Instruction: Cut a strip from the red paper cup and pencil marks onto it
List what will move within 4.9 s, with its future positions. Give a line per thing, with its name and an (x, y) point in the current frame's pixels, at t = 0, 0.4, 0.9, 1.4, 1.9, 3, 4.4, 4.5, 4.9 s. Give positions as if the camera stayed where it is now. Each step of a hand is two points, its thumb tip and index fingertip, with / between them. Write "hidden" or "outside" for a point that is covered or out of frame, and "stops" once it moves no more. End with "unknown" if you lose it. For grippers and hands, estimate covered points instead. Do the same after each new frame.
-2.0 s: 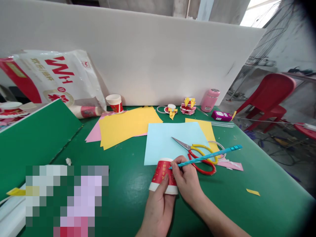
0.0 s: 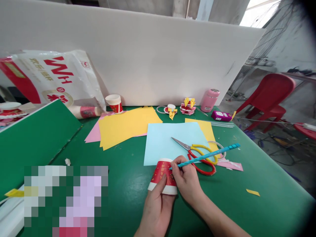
red paper cup: (163, 176) (164, 177) (164, 177) (164, 178) (163, 176) (171, 173) (171, 175) (172, 174) (172, 166)
blue pencil: (205, 157) (206, 157) (206, 159) (219, 168) (180, 184) (170, 171) (170, 170) (170, 169) (170, 160)
left hand: (167, 173)/(167, 165) (167, 174)/(167, 165) (170, 175)/(167, 166) (165, 172)/(166, 165) (166, 173)/(166, 167) (174, 176)/(169, 165) (172, 175)/(171, 166) (172, 171)/(174, 164) (172, 164)/(173, 156)
right hand: (173, 163)/(174, 170) (173, 164)/(174, 170) (174, 162)/(173, 168) (184, 159)/(180, 159) (184, 157)/(177, 151) unknown

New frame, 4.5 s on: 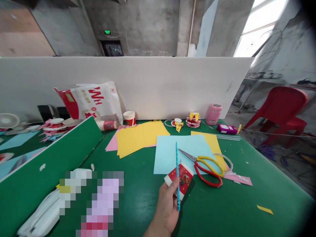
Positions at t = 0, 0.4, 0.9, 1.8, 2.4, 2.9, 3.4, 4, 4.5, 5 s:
red paper cup: (179, 180) (179, 171) (170, 174) (169, 176) (171, 178) stops
blue pencil: (178, 175) (177, 166) (170, 169) (203, 187) (216, 173) (210, 168) (212, 169) (212, 169) (212, 169) (212, 167)
left hand: (179, 176)/(181, 171) (179, 169)/(180, 163) (173, 171)/(172, 166) (168, 171)/(169, 167) unknown

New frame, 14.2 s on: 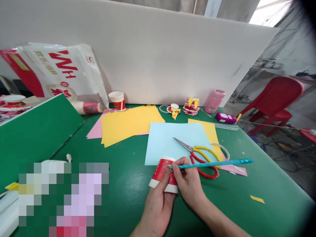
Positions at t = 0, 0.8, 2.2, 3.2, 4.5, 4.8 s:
blue pencil: (211, 164) (215, 163) (224, 167) (219, 167) stops
right hand: (174, 165)/(175, 170) (176, 164)/(177, 170) (184, 160)/(182, 161) (181, 166)/(181, 171) (177, 167)/(177, 172) (178, 167)/(179, 173)

